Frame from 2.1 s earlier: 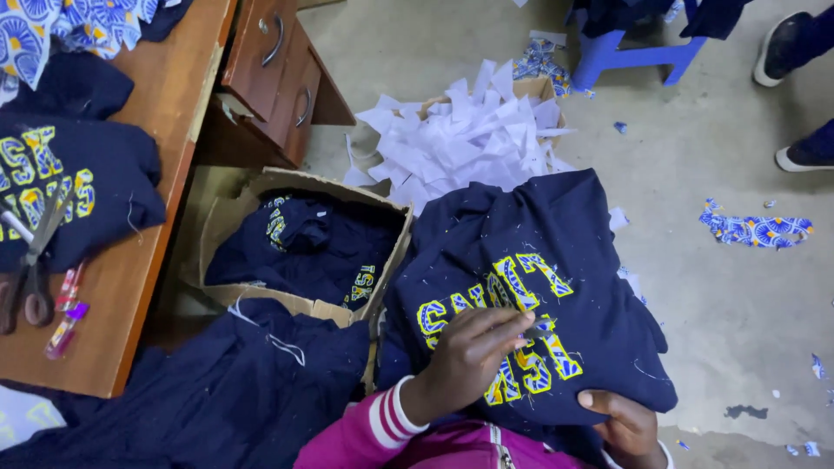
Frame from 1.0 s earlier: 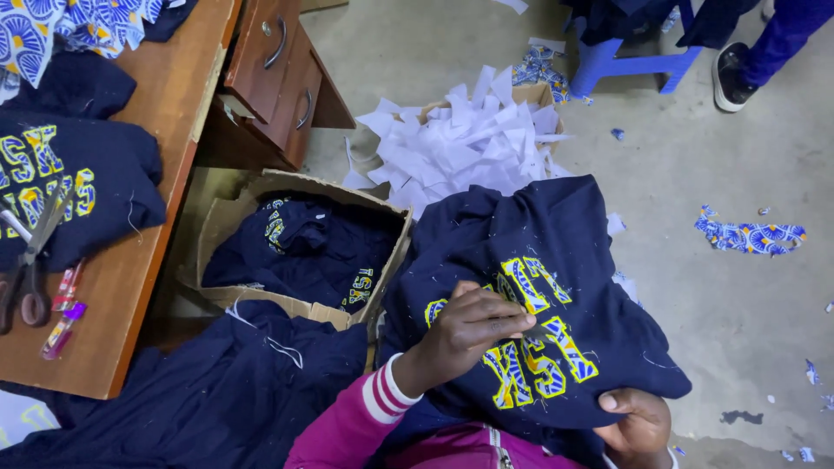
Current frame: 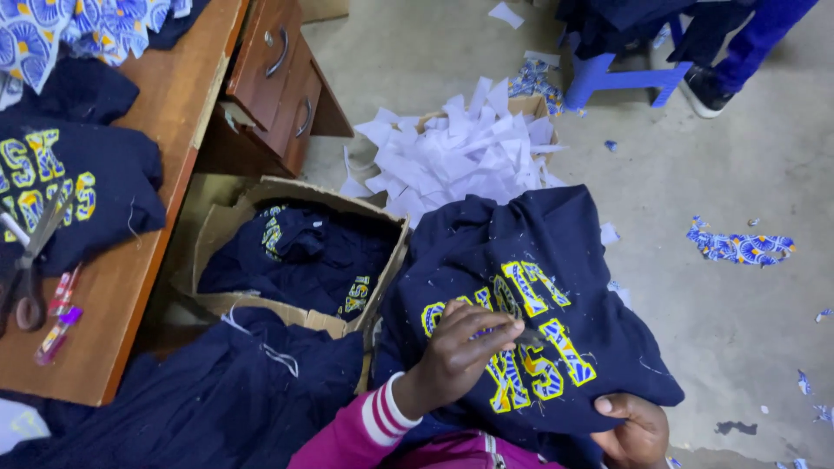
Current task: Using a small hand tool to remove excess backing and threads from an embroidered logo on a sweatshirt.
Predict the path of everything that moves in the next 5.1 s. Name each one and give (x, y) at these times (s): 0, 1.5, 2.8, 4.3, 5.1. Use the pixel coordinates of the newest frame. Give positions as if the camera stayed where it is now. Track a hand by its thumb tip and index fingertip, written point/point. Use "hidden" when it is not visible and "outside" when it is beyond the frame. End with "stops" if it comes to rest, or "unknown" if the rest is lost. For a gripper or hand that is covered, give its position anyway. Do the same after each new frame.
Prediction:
small purple-handled thread snips: (526, 337) (548, 355) (553, 356) (534, 373) (537, 326)
left hand: (512, 335)/(521, 326) (530, 354)/(545, 340) (539, 349)/(555, 342) (517, 375)/(537, 364) (524, 326)/(534, 309)

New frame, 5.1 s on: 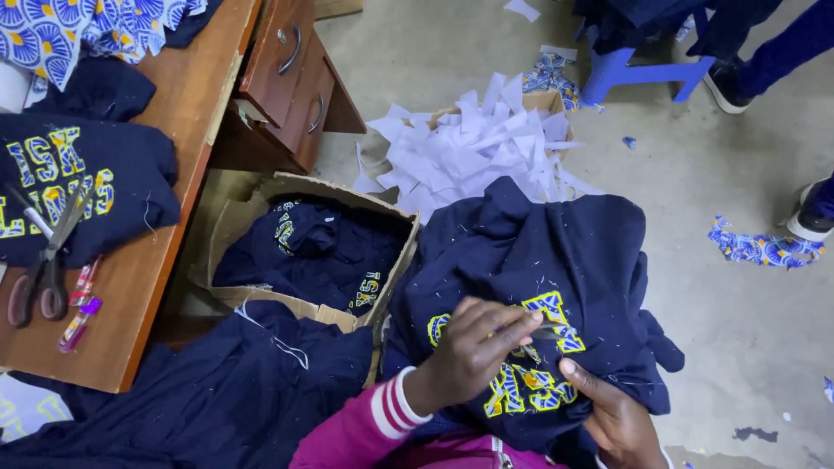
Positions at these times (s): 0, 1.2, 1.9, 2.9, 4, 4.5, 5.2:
small purple-handled thread snips: (541, 334) (536, 316) (538, 334) (540, 337) (544, 341) (528, 349) (463, 307)
left hand: (528, 333)/(538, 316) (518, 312)/(535, 306) (515, 323)/(538, 319) (515, 327)/(540, 323) (515, 327)/(541, 331) (515, 347)/(524, 332) (452, 271)/(466, 259)
right hand: (561, 360)/(558, 319) (562, 358)/(562, 317) (576, 351)/(550, 327) (573, 353)/(558, 320) (571, 397)/(575, 356) (558, 389)/(558, 356) (603, 404)/(596, 369)

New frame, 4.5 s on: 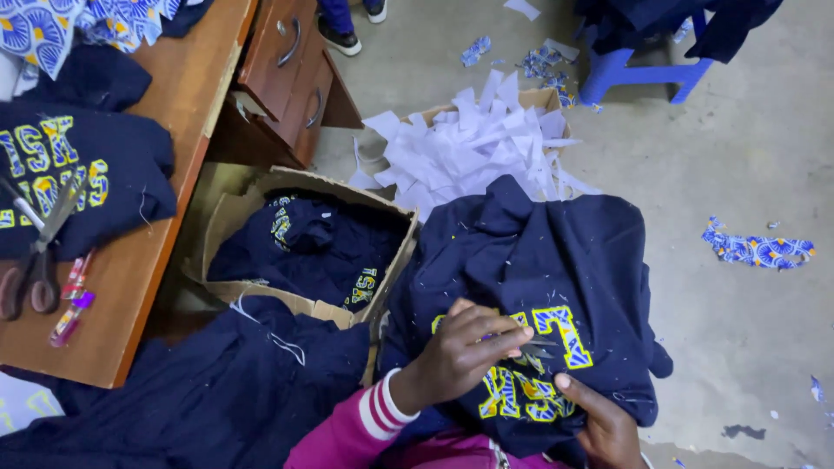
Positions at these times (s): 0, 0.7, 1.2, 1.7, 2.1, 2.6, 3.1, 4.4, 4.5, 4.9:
navy sweatshirt with ISK LIONS logo: (532, 320) (546, 320) (523, 300) (544, 310) (522, 320) (518, 326) (519, 324) (519, 324) (519, 324) (522, 315)
small purple-handled thread snips: (533, 349) (466, 307) (435, 288) (458, 403) (469, 382) (481, 361) (505, 341) (509, 341) (508, 339) (509, 360)
left hand: (520, 347)/(529, 332) (457, 271)/(471, 259) (460, 295)/(443, 297) (482, 401)/(458, 407) (465, 380)/(469, 384) (488, 351)/(496, 310) (495, 345)/(504, 321) (496, 343)/(510, 324) (495, 338)/(509, 323) (497, 366)/(509, 339)
right hand: (559, 389)/(559, 357) (602, 404)/(595, 370) (548, 370)/(542, 341) (582, 340)/(585, 304) (574, 384)/(566, 354) (577, 389)/(553, 342) (586, 380)/(559, 340) (584, 380)/(560, 334) (582, 376)/(559, 333) (585, 363)/(564, 334)

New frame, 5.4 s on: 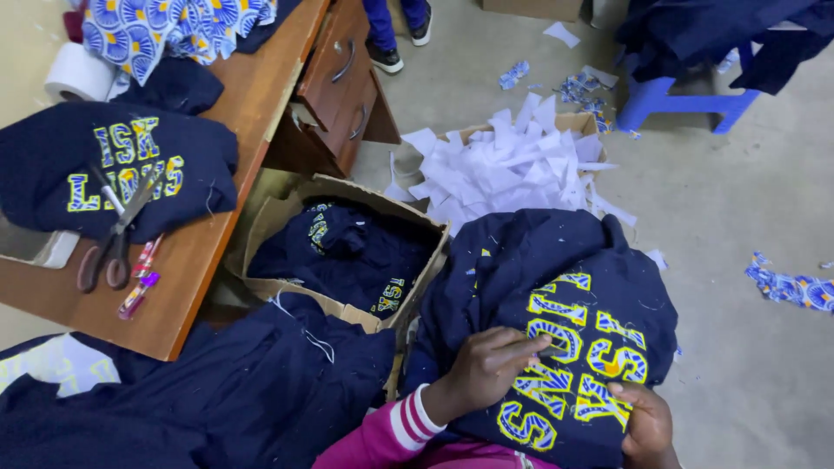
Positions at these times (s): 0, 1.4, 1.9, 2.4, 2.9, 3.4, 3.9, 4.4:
small purple-handled thread snips: (546, 352) hidden hidden hidden (524, 343) (545, 220) (541, 163) (528, 398)
left hand: (536, 356)/(548, 337) (532, 331)/(549, 291) (592, 119)/(594, 74) (560, 292)/(583, 271) (553, 353)/(572, 345) (570, 232)/(574, 190) (569, 174)/(567, 120) (524, 407)/(548, 396)
right hand: (610, 386)/(591, 359) (586, 373)/(576, 354) (586, 374)/(576, 352) (587, 373)/(578, 359) (590, 381)/(584, 367) (584, 372)/(577, 352) (587, 375)/(581, 361) (581, 385)/(584, 347)

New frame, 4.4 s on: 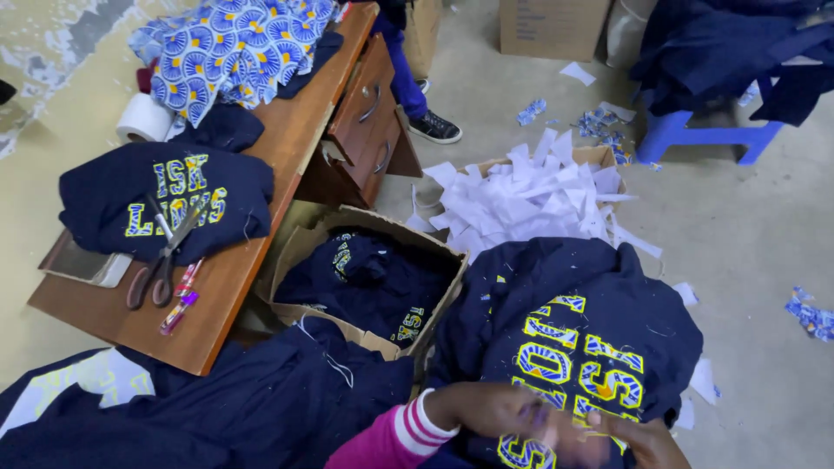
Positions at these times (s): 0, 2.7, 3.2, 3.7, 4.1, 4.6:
small purple-handled thread snips: (536, 417) (547, 358) (554, 359) (549, 356) (554, 383) (559, 387)
left hand: (532, 426)/(556, 417) (537, 365)/(545, 330) (535, 358)/(546, 349) (534, 358)/(543, 348) (538, 381)/(550, 367) (544, 388)/(554, 373)

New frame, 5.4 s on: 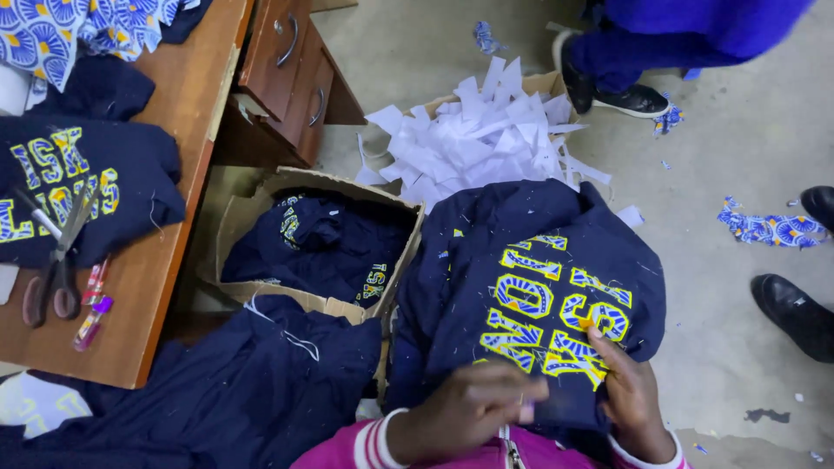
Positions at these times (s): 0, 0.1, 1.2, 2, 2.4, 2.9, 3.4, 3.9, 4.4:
navy sweatshirt with ISK LIONS logo: (529, 302) (530, 300) (556, 301) (545, 300) stops
small purple-handled thread snips: (541, 405) (511, 326) (528, 361) (528, 343) (530, 340) (532, 355) (532, 344) (533, 348) (528, 350)
left hand: (515, 388)/(541, 378) (499, 346)/(511, 328) (521, 376)/(522, 350) (513, 346)/(520, 337) (517, 347)/(520, 330) (510, 346)/(527, 345) (513, 340)/(524, 332) (510, 336)/(529, 338) (524, 367)/(522, 339)
right hand: (605, 377)/(594, 331) (606, 374)/(590, 330) (643, 354)/(632, 332) (623, 354)/(616, 328) (610, 359)/(615, 333) (620, 342)/(607, 316) (624, 332)/(600, 308) (622, 329)/(596, 309) (637, 330)/(625, 324)

